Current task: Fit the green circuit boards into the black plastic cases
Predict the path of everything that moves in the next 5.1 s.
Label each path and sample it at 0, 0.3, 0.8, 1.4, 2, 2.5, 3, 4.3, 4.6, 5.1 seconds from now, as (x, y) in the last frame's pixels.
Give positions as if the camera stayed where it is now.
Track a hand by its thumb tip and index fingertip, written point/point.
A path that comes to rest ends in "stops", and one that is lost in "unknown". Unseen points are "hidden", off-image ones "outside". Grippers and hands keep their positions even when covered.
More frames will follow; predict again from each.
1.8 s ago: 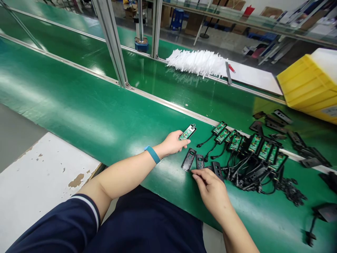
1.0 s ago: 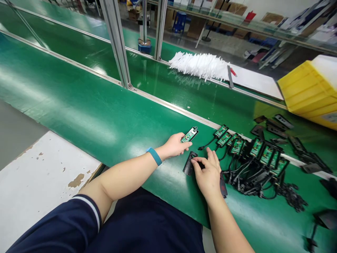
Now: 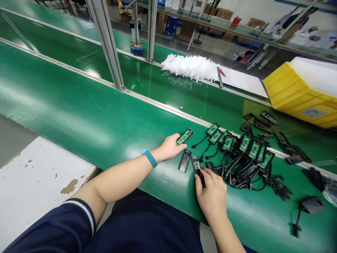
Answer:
green circuit board in black case with cable: (184, 137) (187, 141) (189, 144) (186, 142) (184, 141) (185, 142) (187, 147) (183, 134) stops
black plastic case cover: (197, 166) (197, 168) (187, 169) stops
black plastic case cover: hidden hidden (206, 177) (197, 179) (188, 187) (194, 172) stops
black plastic case cover: (211, 168) (211, 168) (211, 168) (208, 179) (209, 182) (206, 178) (203, 178) stops
left hand: (186, 145)/(182, 144) (187, 156)/(184, 146) (188, 163)/(184, 148) (186, 160)/(181, 147) (185, 159)/(180, 146) (186, 159)/(181, 147) (188, 160)/(182, 151) (187, 138)/(181, 140) stops
right hand: (197, 176)/(200, 170) (195, 177)/(197, 174) (206, 183)/(209, 177) (215, 183)/(216, 179) (198, 200)/(190, 192) (204, 182)/(202, 175) (205, 188)/(203, 179) (242, 201)/(240, 196) (243, 202)/(239, 195) (226, 192)/(221, 186)

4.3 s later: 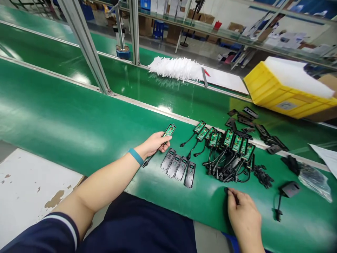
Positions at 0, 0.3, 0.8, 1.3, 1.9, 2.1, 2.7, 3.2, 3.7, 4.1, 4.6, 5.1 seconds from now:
right hand: (228, 191)/(226, 188) (228, 193)/(225, 187) (211, 185)/(208, 180) (178, 163)/(178, 163) (176, 162)/(177, 162) (176, 161)/(176, 162) (259, 182)/(258, 180) (246, 170)/(245, 168) (253, 171)/(252, 169) (188, 168)/(186, 168) (185, 166)/(183, 163) (184, 166)/(183, 163)

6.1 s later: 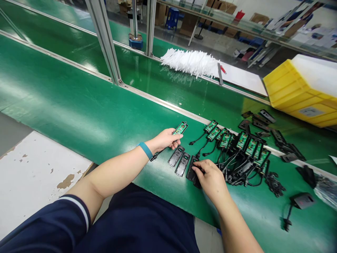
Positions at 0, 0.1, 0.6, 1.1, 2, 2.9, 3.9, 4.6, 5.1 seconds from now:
right hand: (195, 166)/(193, 165) (195, 166)/(193, 164) (195, 166)/(194, 164) (196, 167)/(194, 164) (200, 167)/(197, 165) (199, 169)/(195, 163) (195, 166)/(196, 166) (197, 164)/(199, 167) (194, 165)/(199, 157)

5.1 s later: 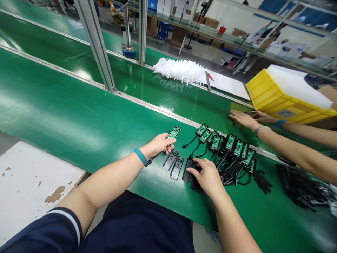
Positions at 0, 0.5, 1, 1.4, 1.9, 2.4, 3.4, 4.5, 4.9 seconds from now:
right hand: (188, 167)/(193, 159) (188, 169)/(195, 163) (255, 178)/(254, 177) (268, 192)/(267, 193) (248, 198)/(245, 194) (216, 185)/(212, 178) (208, 185)/(209, 186) (202, 175)/(200, 174) (201, 175)/(199, 175)

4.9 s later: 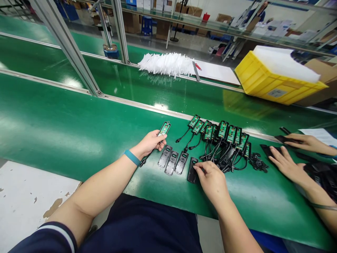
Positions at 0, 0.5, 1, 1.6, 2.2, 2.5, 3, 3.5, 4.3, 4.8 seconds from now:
green circuit board in black case with cable: (164, 130) (164, 131) (164, 131) (164, 130) (166, 131) (171, 141) (171, 176) (173, 184) (174, 184) (176, 186)
black plastic case cover: (192, 170) (193, 171) (194, 172) (197, 185) (197, 188) (195, 190) (174, 185) (175, 188) stops
left hand: (168, 135)/(164, 137) (168, 135)/(164, 137) (169, 135)/(164, 137) (168, 135)/(165, 137) (168, 136)/(167, 138) (170, 136)/(173, 145) (167, 183)/(173, 170) (167, 189)/(177, 178) (167, 188)/(174, 178) (167, 191)/(177, 181)
right hand: (196, 166)/(195, 166) (198, 166)/(196, 163) (196, 168)/(196, 159) (199, 180)/(204, 175) (199, 184)/(205, 180) (200, 185)/(200, 177) (183, 183)/(178, 181) (186, 188)/(177, 179) (186, 196)/(177, 182) (184, 184)/(177, 182)

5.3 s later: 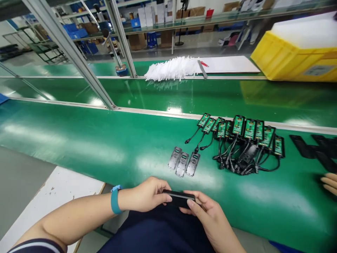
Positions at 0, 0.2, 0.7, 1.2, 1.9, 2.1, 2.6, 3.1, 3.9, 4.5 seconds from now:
green circuit board in black case with cable: (178, 198) (178, 199) (179, 193) (181, 199) (177, 204) (182, 198) (184, 200) (180, 205) (180, 215) (180, 234)
black plastic case cover: (178, 200) (178, 200) (179, 194) (181, 199) (177, 204) (182, 198) (184, 200) (180, 205) (180, 215) (180, 234)
left hand: (173, 198)/(171, 199) (170, 198)/(171, 198) (173, 191)/(172, 194) (179, 208)/(173, 201) (176, 223)/(171, 215) (182, 213)/(177, 217) (186, 214)/(202, 206) (179, 208)/(189, 204) (183, 227)/(186, 214) (180, 241)/(183, 226)
right hand: (188, 199)/(182, 191) (189, 201)/(183, 193) (191, 191)/(185, 185) (184, 199)/(183, 210) (180, 206)/(184, 222) (188, 190)/(189, 208) (189, 184)/(189, 200) (194, 203)/(190, 194) (191, 224)/(185, 210) outside

